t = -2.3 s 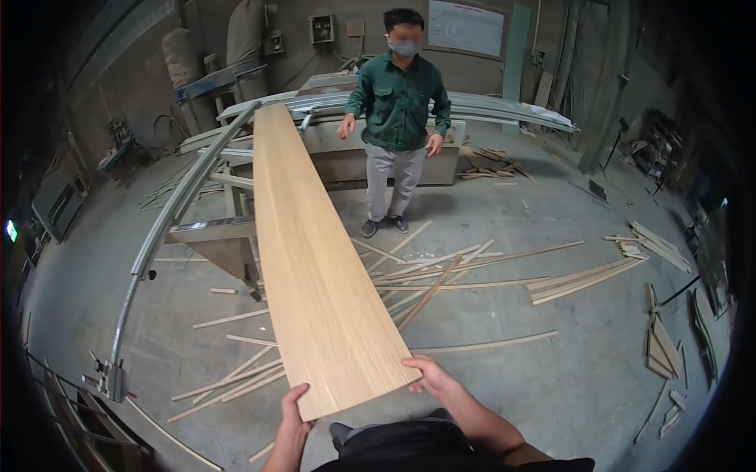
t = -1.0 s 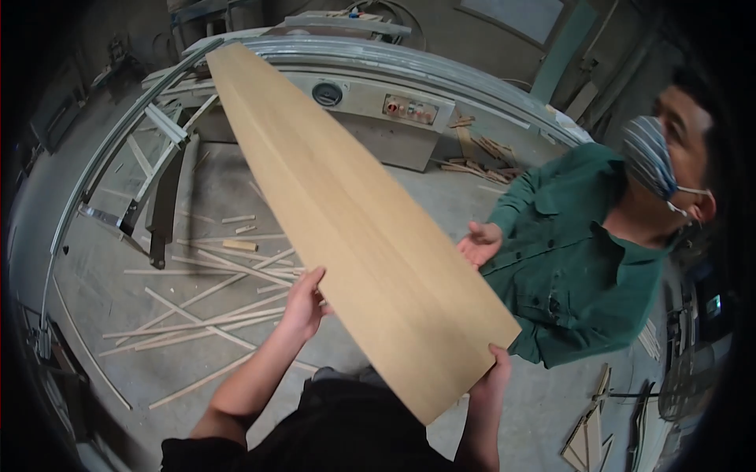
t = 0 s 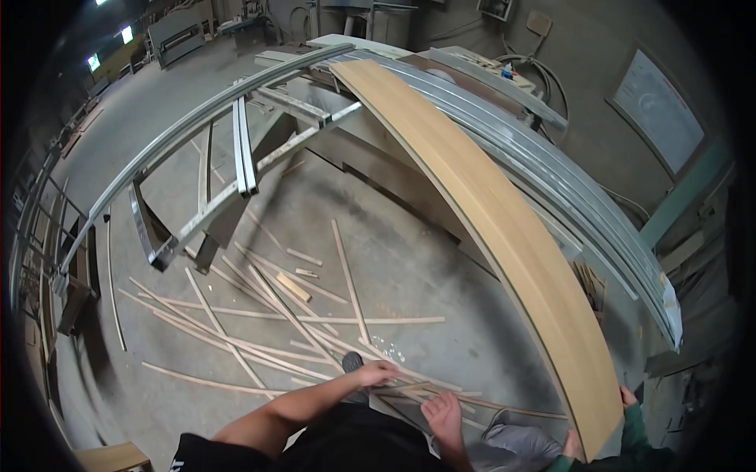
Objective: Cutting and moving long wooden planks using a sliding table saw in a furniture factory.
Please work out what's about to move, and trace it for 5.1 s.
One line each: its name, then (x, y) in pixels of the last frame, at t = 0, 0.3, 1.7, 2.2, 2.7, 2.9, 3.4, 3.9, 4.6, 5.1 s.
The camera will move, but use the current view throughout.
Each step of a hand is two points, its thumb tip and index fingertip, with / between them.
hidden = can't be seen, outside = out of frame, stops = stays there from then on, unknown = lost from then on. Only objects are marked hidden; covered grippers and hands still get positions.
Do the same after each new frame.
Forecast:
long light wooden plank: (502, 218) (502, 218) (453, 183) (394, 208) (343, 291) (326, 359) (265, 392) (249, 357) (166, 271) (194, 263)
left hand: (400, 375)/(399, 376) (332, 318)/(334, 322) (332, 96)/(336, 99) (225, 148)/(234, 144) (138, 346)/(154, 326) (125, 408)/(134, 390) outside/(130, 456) (106, 430)/(112, 423) (81, 355)/(89, 353) (92, 329)/(98, 329)
right hand: (452, 396)/(442, 398) (449, 274)/(436, 278) (464, 164)/(462, 165) (477, 236)/(464, 227) (413, 401)/(416, 370) (348, 440)/(352, 408) (235, 471)/(230, 447) (159, 446)/(164, 429) (112, 335)/(119, 332) (124, 318)/(131, 316)

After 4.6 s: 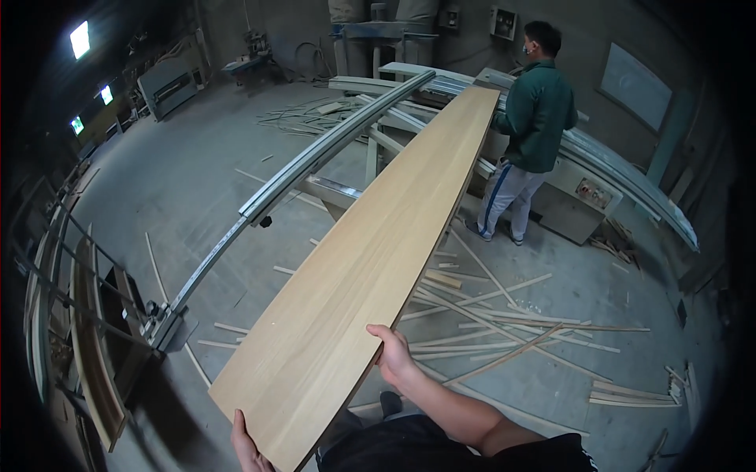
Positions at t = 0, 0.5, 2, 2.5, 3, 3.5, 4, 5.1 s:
long light wooden plank: (384, 242) (340, 233) (456, 267) (508, 295) (546, 313) (561, 326) (549, 300) (544, 274)
sliding saw carriage with aluminium crosscut fence: (325, 144) (325, 144) (396, 177) (449, 209) (493, 232) (534, 228) (520, 242) (517, 237)
left hand: (238, 410)/(248, 401) (245, 362)/(250, 361) (222, 395)/(230, 387) (264, 422)/(284, 419) (303, 459)/(323, 447) (331, 463)/(350, 450) outside/(353, 466) outside/(349, 467)
right hand: (371, 326)/(366, 322) (352, 308)/(345, 308) (437, 382)/(427, 376) (503, 413)/(489, 406) (527, 436)/(514, 431) (540, 436)/(524, 430) (536, 406)/(523, 404) (539, 373)/(523, 371)

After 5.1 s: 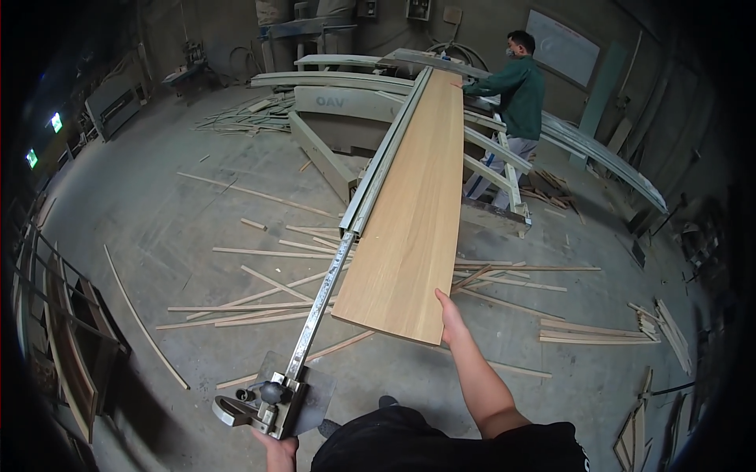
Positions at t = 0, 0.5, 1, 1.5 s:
right hand: (437, 290)/(424, 294) (443, 292)/(430, 294) (435, 310)/(432, 312) (434, 311)/(429, 312)

